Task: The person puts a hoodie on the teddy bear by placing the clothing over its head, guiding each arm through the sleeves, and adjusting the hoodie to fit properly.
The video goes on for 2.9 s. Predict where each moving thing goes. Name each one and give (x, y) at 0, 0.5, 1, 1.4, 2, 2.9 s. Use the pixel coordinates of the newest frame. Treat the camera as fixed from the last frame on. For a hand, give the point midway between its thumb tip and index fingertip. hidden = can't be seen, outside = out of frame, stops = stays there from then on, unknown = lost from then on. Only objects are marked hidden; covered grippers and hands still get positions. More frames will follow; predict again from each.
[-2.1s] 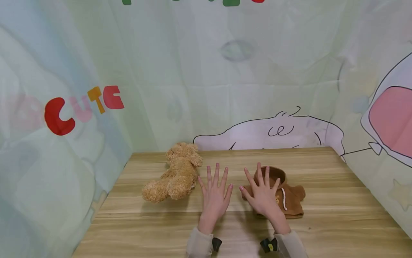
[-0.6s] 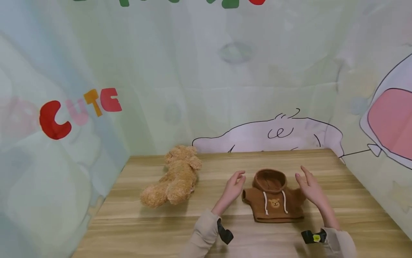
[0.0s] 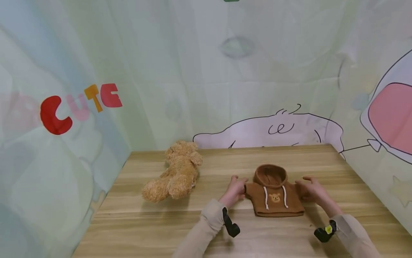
tan plush teddy bear: (179, 173) (179, 173) (179, 173) (179, 173) (179, 173) (218, 186)
small brown hoodie: (274, 194) (276, 198) (301, 192) (269, 176) (175, 154) (219, 166)
left hand: (235, 176) (243, 190) (239, 164) (217, 150) (145, 142) (189, 166)
right hand: (291, 178) (279, 186) (280, 167) (255, 151) (187, 145) (226, 164)

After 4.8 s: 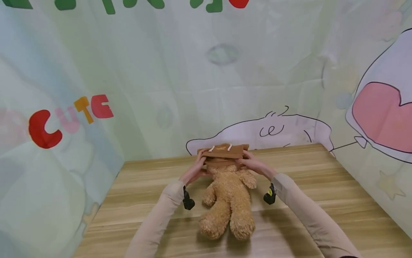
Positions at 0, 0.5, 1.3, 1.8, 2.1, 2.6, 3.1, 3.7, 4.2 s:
tan plush teddy bear: (229, 192) (232, 192) (232, 196) (231, 192) (232, 195) (233, 197) stops
small brown hoodie: (223, 153) (221, 143) (226, 150) (205, 156) (243, 148) (208, 159) (211, 154) (229, 155) (227, 156)
left hand: (201, 152) (198, 142) (204, 155) (200, 155) (200, 154) (209, 160) (213, 161) (212, 166) (202, 170)
right hand: (227, 154) (227, 142) (229, 153) unknown

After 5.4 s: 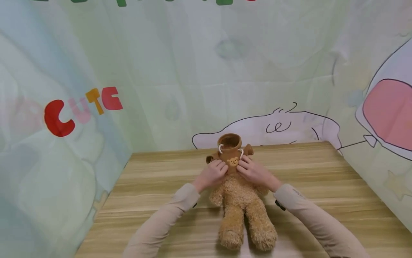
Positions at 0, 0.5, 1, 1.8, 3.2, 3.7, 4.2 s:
tan plush teddy bear: (239, 193) (241, 199) (246, 197) (245, 198) (240, 199) (229, 199) (241, 186)
small brown hoodie: (231, 156) (233, 165) (236, 166) (237, 164) (233, 165) (221, 161) (230, 148)
left hand: (217, 169) (222, 174) (222, 170) (223, 170) (224, 174) (222, 170) (222, 158)

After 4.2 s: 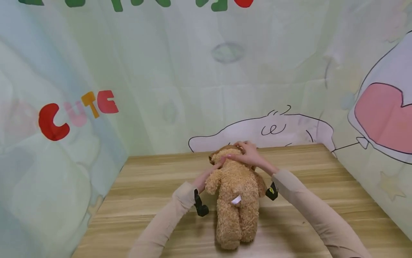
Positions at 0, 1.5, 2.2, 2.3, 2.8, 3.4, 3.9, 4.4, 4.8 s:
tan plush teddy bear: (236, 188) (235, 197) (231, 202) (231, 202) (233, 200) (234, 198) (236, 200) stops
small brown hoodie: (225, 150) (234, 167) (230, 171) (230, 171) (231, 171) (232, 167) (232, 169) (233, 173) (232, 175)
left hand: (217, 161) (219, 166) (217, 172) (216, 172) (218, 171) (221, 166) (216, 166) (219, 172) (219, 173)
right hand: (223, 152) (232, 165) (229, 172) (229, 172) (229, 170) (230, 163) (229, 167) (229, 171) (229, 173)

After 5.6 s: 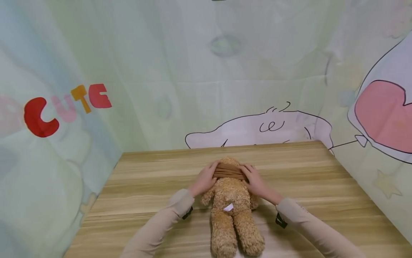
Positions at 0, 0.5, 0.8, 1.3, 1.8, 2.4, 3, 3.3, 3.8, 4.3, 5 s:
tan plush teddy bear: (231, 199) (233, 202) (232, 200) (231, 198) (231, 197) (231, 198) (234, 194) (231, 191) (231, 189) (233, 193) (234, 182)
small brown hoodie: (229, 171) (229, 175) (231, 174) (229, 174) (228, 173) (229, 174) (232, 167) (230, 165) (229, 164) (230, 167) (235, 158)
left hand: (212, 168) (209, 176) (211, 176) (201, 173) (198, 177) (204, 177) (207, 178) (205, 181) (207, 178) (208, 180) (206, 170)
right hand: (231, 171) (231, 174) (235, 176) (241, 178) (243, 179) (239, 180) (243, 185) (241, 183) (237, 185) (235, 187) (248, 182)

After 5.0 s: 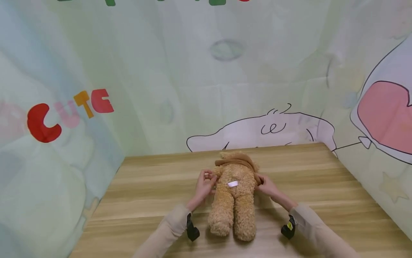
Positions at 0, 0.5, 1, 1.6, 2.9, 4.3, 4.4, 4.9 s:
tan plush teddy bear: (235, 185) (238, 189) (242, 193) (235, 191) (236, 192) (230, 191) (230, 190) (229, 185)
small brown hoodie: (236, 161) (234, 164) (232, 166) (233, 166) (231, 168) (228, 174) (228, 174) (225, 167)
left hand: (207, 173) (212, 179) (213, 180) (211, 180) (215, 187) (208, 185) (209, 184) (212, 177)
right hand: (249, 185) (245, 182) (239, 185) (240, 187) (234, 185) (238, 186) (238, 185) (235, 178)

